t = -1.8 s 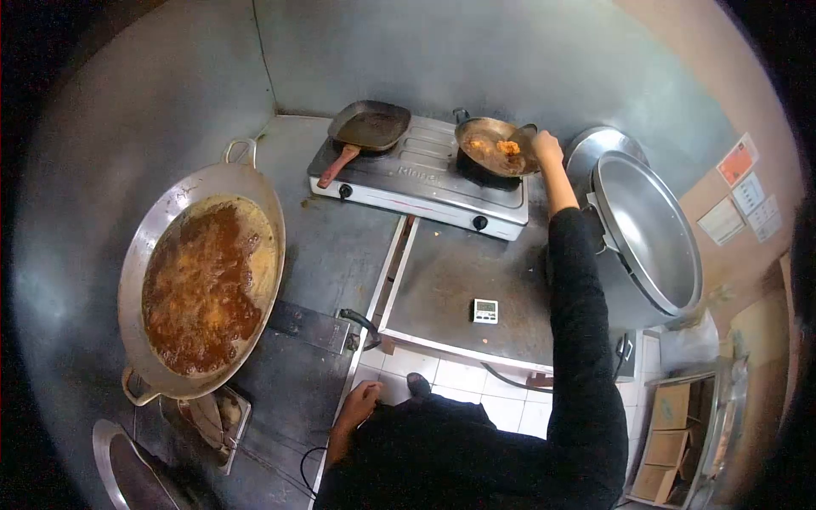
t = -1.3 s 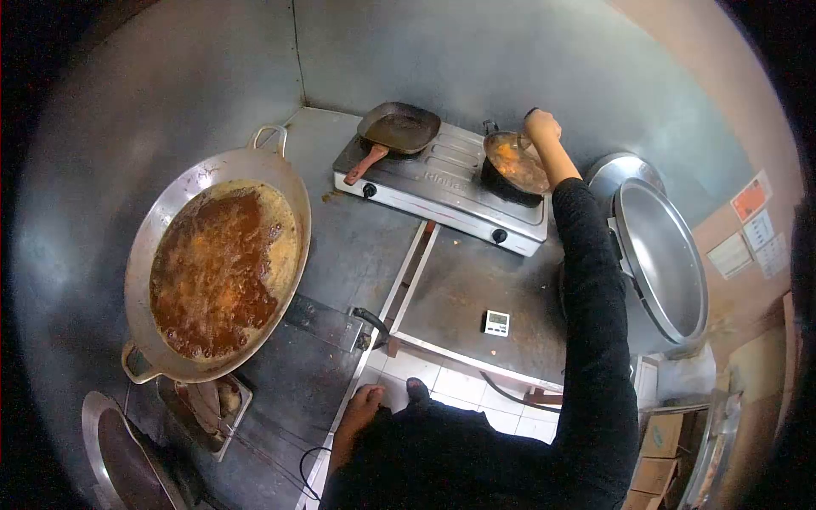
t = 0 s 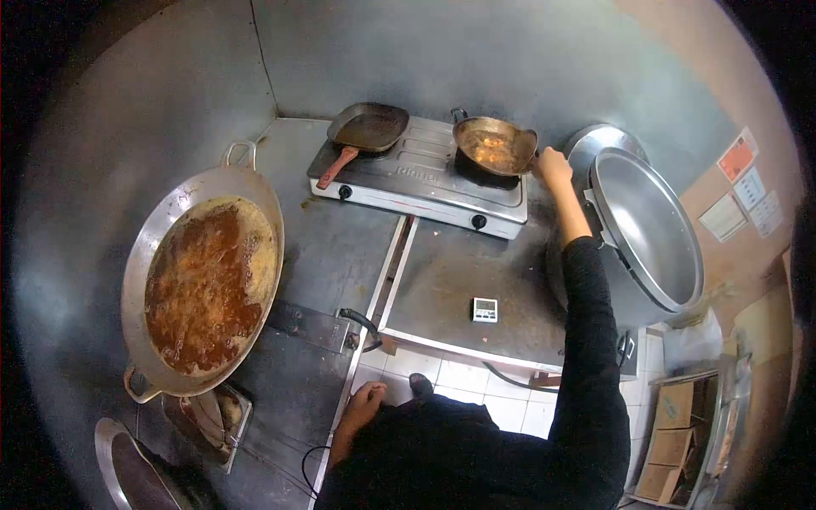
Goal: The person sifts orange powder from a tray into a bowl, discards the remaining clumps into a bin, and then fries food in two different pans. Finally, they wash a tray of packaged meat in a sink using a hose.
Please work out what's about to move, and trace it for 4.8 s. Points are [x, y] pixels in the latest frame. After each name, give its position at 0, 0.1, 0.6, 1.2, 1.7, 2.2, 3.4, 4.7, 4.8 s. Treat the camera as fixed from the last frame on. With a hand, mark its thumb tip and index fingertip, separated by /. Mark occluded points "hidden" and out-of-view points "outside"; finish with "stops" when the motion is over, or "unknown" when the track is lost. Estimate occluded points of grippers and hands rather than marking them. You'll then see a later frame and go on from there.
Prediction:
metal mesh strainer with long handle: [527, 152] [524, 157] [521, 157] [521, 143] [537, 137] [489, 139] [139, 426] hidden hidden
left hand: [380, 391]/[383, 389] [379, 392]/[382, 389] [379, 391]/[380, 387] [379, 388]/[381, 385] [380, 383]/[381, 381] [382, 382]/[384, 379] [456, 493]/[453, 495] unknown
right hand: [543, 158]/[545, 162] [548, 161]/[552, 169] [561, 176]/[563, 183] [551, 150]/[557, 144] [562, 137]/[566, 136] [529, 149]/[530, 147] [260, 424]/[231, 411] unknown

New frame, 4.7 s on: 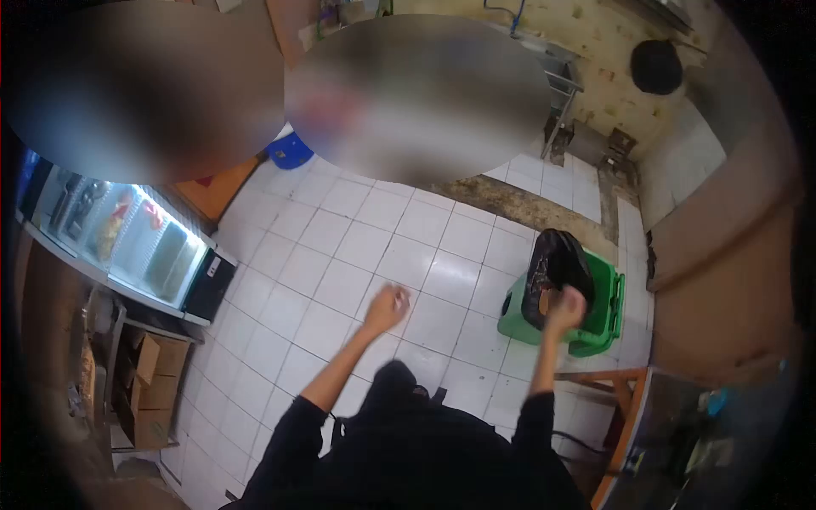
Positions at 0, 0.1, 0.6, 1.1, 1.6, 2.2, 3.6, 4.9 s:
left hand: [403, 299]/[403, 296] [406, 229]/[406, 227] [473, 95]/[474, 97] [496, 55]/[499, 57] [502, 32]/[503, 37] [508, 37]/[508, 41] [506, 31]/[508, 34] [503, 38]/[505, 41]
right hand: [568, 297]/[569, 295] [508, 208]/[509, 208] [542, 170]/[544, 168] [525, 74]/[528, 73] [509, 36]/[510, 33] [507, 37]/[507, 36] [504, 39]/[502, 39] [510, 36]/[507, 37]

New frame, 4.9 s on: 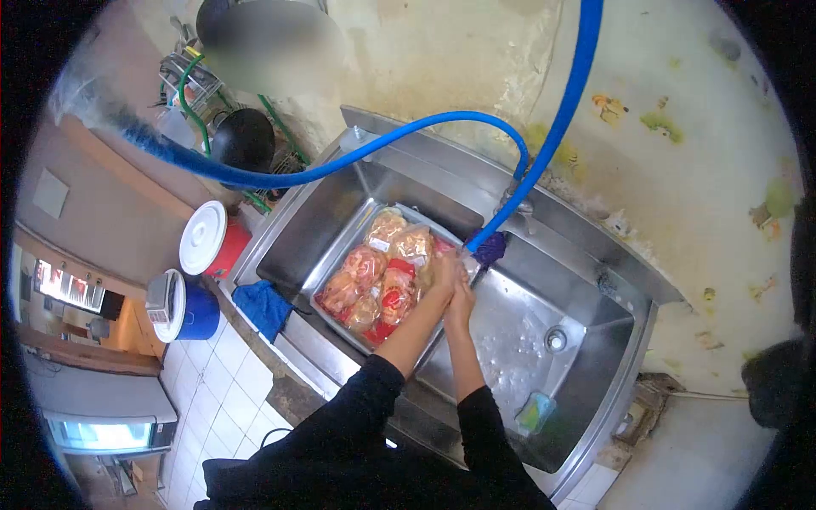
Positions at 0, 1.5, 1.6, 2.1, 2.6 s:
chrome faucet lever: [520, 208] [520, 208] [520, 208] [545, 207] hidden
left hand: [453, 247]/[455, 263] [456, 248]/[459, 249] [457, 245]/[460, 246] [467, 255]/[467, 264] [253, 301]/[257, 297]
right hand: [460, 273]/[451, 269] [461, 272]/[465, 255] [478, 278]/[481, 260] [535, 201]/[541, 197] [313, 285]/[329, 263]

